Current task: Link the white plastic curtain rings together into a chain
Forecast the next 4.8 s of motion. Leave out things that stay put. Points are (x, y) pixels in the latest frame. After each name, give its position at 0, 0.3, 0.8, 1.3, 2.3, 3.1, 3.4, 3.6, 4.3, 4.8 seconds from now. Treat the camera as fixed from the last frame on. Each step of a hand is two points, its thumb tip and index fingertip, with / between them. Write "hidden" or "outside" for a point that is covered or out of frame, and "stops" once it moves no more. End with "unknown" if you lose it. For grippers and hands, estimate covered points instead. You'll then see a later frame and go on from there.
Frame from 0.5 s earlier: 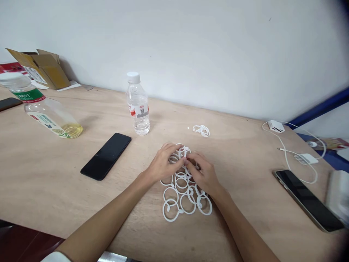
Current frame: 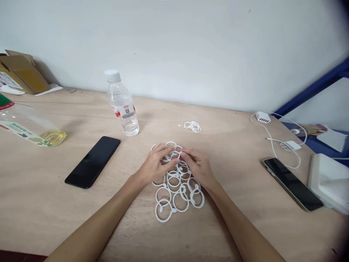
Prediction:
white plastic curtain ring: hidden hidden hidden (199, 125) (196, 126) (211, 130) (207, 126) (208, 127) (211, 132) (209, 137)
white plastic curtain ring: hidden hidden hidden (197, 124) (194, 125) (210, 128) (205, 125) (206, 126) (211, 129) (206, 134)
right hand: (181, 153)/(176, 153) (181, 154)/(177, 155) (193, 131)/(193, 128) (198, 126)/(199, 127) (200, 128)/(198, 130) (213, 128)/(214, 133) (209, 127)/(209, 131) unknown

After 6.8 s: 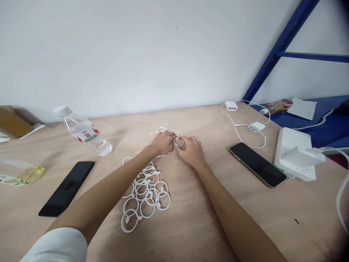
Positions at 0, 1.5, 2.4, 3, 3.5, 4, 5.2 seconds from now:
white plastic curtain ring: (179, 142) (169, 146) (136, 172) (140, 171) (140, 168) (139, 168) hidden
white plastic curtain ring: (178, 135) (168, 135) (168, 135) (168, 135) (173, 134) (164, 138) (133, 169)
left hand: (173, 142)/(178, 140) (134, 159)/(138, 151) (141, 180)/(136, 158) (137, 179)/(139, 164) (139, 179)/(142, 165) (144, 187)/(145, 168) (137, 179)/(140, 168)
right hand: (179, 146)/(178, 142) (173, 141)/(173, 147) (140, 161)/(139, 171) (140, 168)/(138, 167) (173, 139)/(174, 135) (167, 142)/(168, 139) (138, 171)/(141, 172)

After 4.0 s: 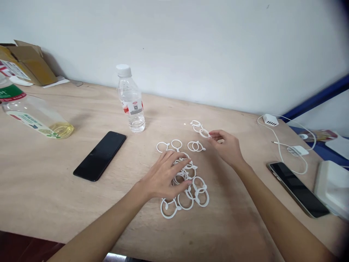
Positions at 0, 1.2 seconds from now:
white plastic curtain ring: (204, 133) (186, 159)
left hand: (189, 180)/(193, 160) (187, 170)/(187, 159)
right hand: (208, 138)/(208, 135) (192, 163)/(188, 163)

